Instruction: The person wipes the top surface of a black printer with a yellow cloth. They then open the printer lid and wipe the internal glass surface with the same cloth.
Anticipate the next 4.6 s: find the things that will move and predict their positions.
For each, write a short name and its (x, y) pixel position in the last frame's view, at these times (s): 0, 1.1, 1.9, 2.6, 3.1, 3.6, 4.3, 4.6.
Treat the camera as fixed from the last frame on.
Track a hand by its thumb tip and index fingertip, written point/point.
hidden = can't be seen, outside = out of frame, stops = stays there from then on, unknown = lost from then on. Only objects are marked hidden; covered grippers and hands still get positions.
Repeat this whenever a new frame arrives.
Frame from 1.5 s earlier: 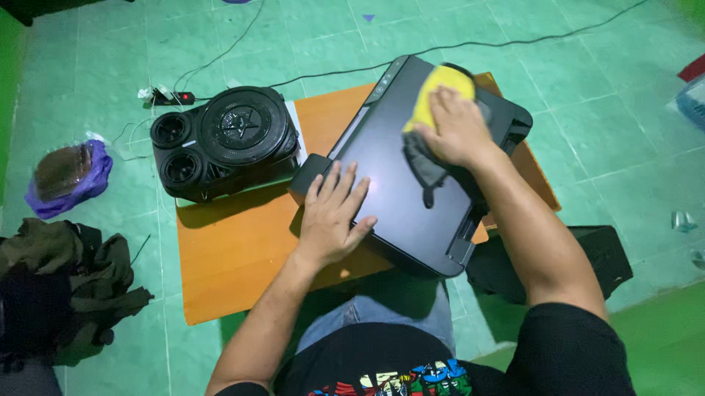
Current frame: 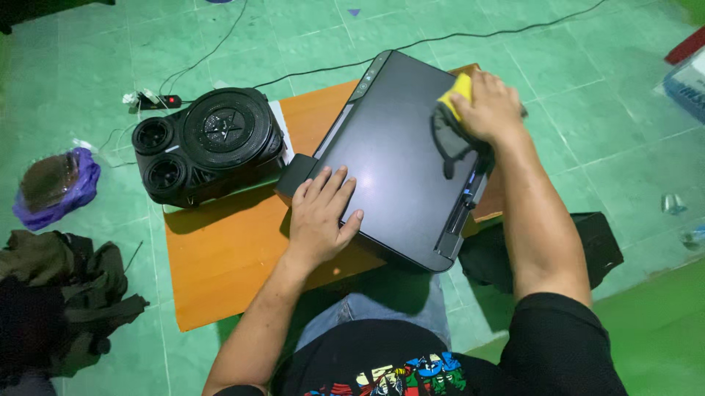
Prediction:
yellow and gray cloth: (458, 113) (456, 186) (417, 229) (457, 232) (458, 232) (553, 207) (484, 175) (484, 171)
right hand: (454, 95)/(477, 68) (436, 207)/(448, 171) (419, 246)/(402, 210) (456, 243)/(463, 207) (455, 246)/(462, 209) (590, 217)/(577, 185) (484, 176)/(496, 148) (487, 166)/(495, 139)

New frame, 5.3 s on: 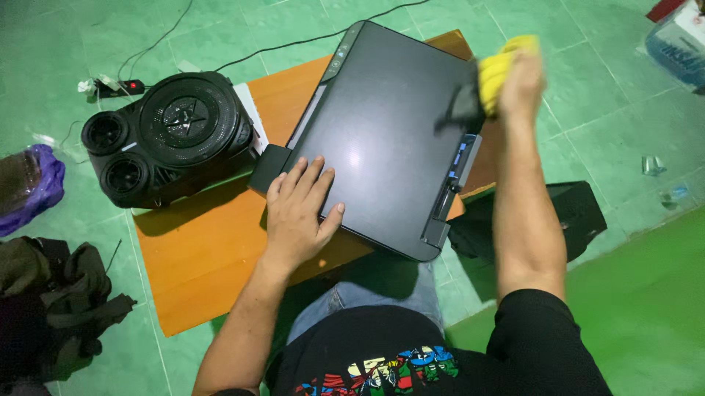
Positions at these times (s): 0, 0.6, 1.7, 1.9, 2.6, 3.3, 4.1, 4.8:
yellow and gray cloth: (492, 84) (395, 62) (488, 96) (481, 94) (524, 137) (494, 159) (478, 153) (462, 166)
black printer: (382, 137) (382, 137) (382, 137) (382, 137) (408, 149) (385, 141) (383, 138) (383, 134)
left hand: (340, 205)/(330, 171) (339, 208)/(330, 173) (338, 206)/(328, 173) (338, 207)/(328, 173) (337, 170)/(335, 136) (350, 205)/(341, 165) (355, 242)/(353, 198) (339, 236)/(339, 191)
right hand: (522, 54)/(512, 54) (390, 85)/(392, 56) (489, 115)/(482, 103) (497, 84)/(482, 80) (532, 133)/(528, 107) (478, 180)/(490, 149) (463, 163)/(471, 133) (454, 179)/(461, 146)

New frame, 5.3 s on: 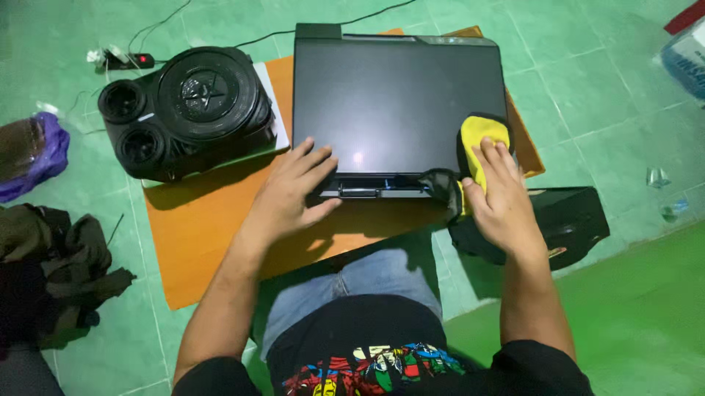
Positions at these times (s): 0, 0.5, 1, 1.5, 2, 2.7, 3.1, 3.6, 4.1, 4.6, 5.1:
yellow and gray cloth: (480, 163) (470, 136) (414, 150) (434, 135) (473, 150) (486, 192) (489, 182) (501, 187) (384, 162) (431, 160) (373, 165)
left hand: (337, 208)/(334, 163) (348, 199)/(336, 156) (345, 195)/(337, 151) (345, 192)/(338, 148) (346, 192)/(339, 149) (346, 190)/(340, 148) (346, 190)/(340, 148) (345, 191)/(339, 148) (344, 192)/(338, 148) (355, 192)/(337, 143) (423, 194)/(417, 146)
right hand: (466, 183)/(476, 151) (449, 154)/(470, 115) (390, 174)/(405, 132) (411, 154)/(431, 116) (444, 150)/(471, 114) (469, 211)/(485, 174) (484, 189)/(493, 163) (486, 200)/(515, 172) (366, 182)/(368, 147) (406, 160)/(418, 125) (450, 140)/(463, 109)

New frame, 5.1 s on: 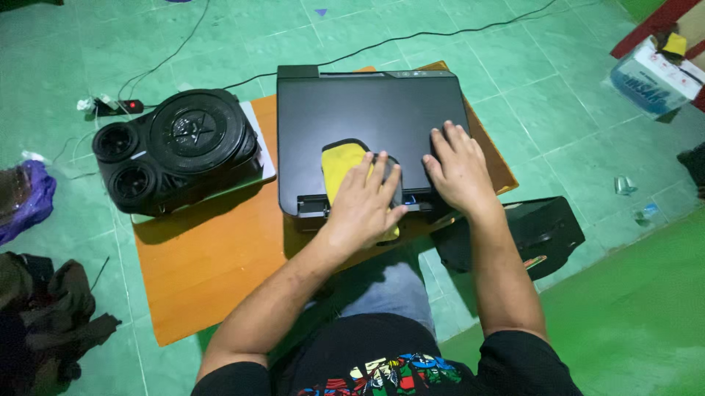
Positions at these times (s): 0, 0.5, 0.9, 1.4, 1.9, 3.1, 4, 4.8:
yellow and gray cloth: (356, 186) (307, 187) (312, 166) (305, 187) (320, 181) (371, 184) (443, 177) (444, 165)
left hand: (405, 209)/(395, 165) (345, 191)/(319, 148) (349, 160)/(331, 122) (326, 182)/(314, 146) (351, 180)/(339, 139) (338, 174)/(325, 142) stops
right hand: (425, 158)/(434, 129) (424, 162)/(432, 133) (424, 163)/(433, 134) (424, 163)/(432, 135) (424, 163)/(432, 134) (370, 187)/(375, 153) (421, 182)/(438, 147) (432, 164)/(442, 135)

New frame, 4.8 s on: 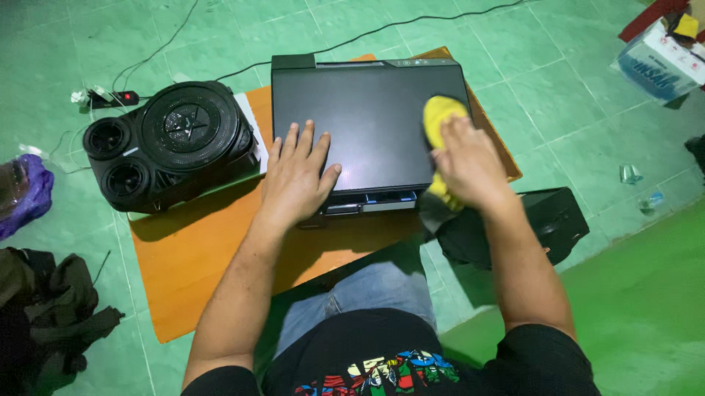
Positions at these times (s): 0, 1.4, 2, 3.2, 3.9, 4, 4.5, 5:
yellow and gray cloth: (447, 155) (458, 162) (457, 133) (473, 195) (458, 177) (455, 169) (453, 179) (420, 165)
right hand: (435, 154)/(445, 124) (445, 158)/(465, 124) (447, 111)/(465, 80) (475, 184)/(481, 162) (441, 178)/(452, 147) (435, 166)/(448, 135) (434, 187)/(444, 152) (395, 183)/(405, 143)

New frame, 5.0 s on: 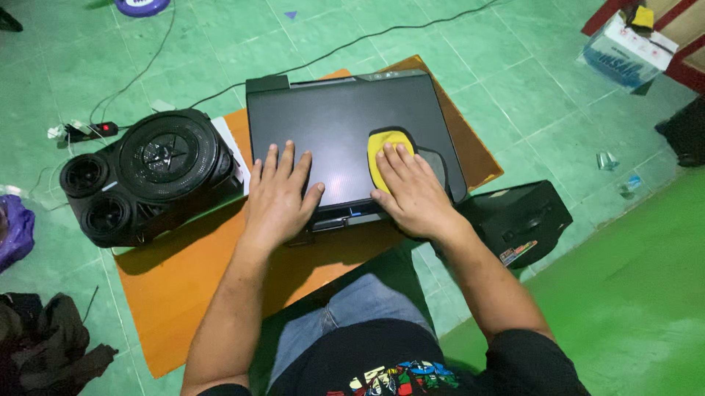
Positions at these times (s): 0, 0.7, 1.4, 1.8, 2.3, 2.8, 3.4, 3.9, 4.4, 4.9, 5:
yellow and gray cloth: (399, 174) (331, 194) (295, 163) (287, 197) (288, 159) (290, 197) (329, 184) (360, 184) (310, 188) (357, 181) (356, 178)
left hand: (321, 186)/(305, 152) (350, 193)/(334, 160) (328, 168)/(306, 129) (317, 211)/(302, 167) (319, 158)/(298, 120) (321, 205)/(304, 162) (360, 195)/(348, 152) (389, 200)/(390, 159) (338, 202)/(326, 158) (347, 176)/(337, 137) (321, 180)/(308, 144)
right hand: (375, 193)/(382, 153) (360, 179)/(355, 150) (403, 163)/(412, 133) unknown

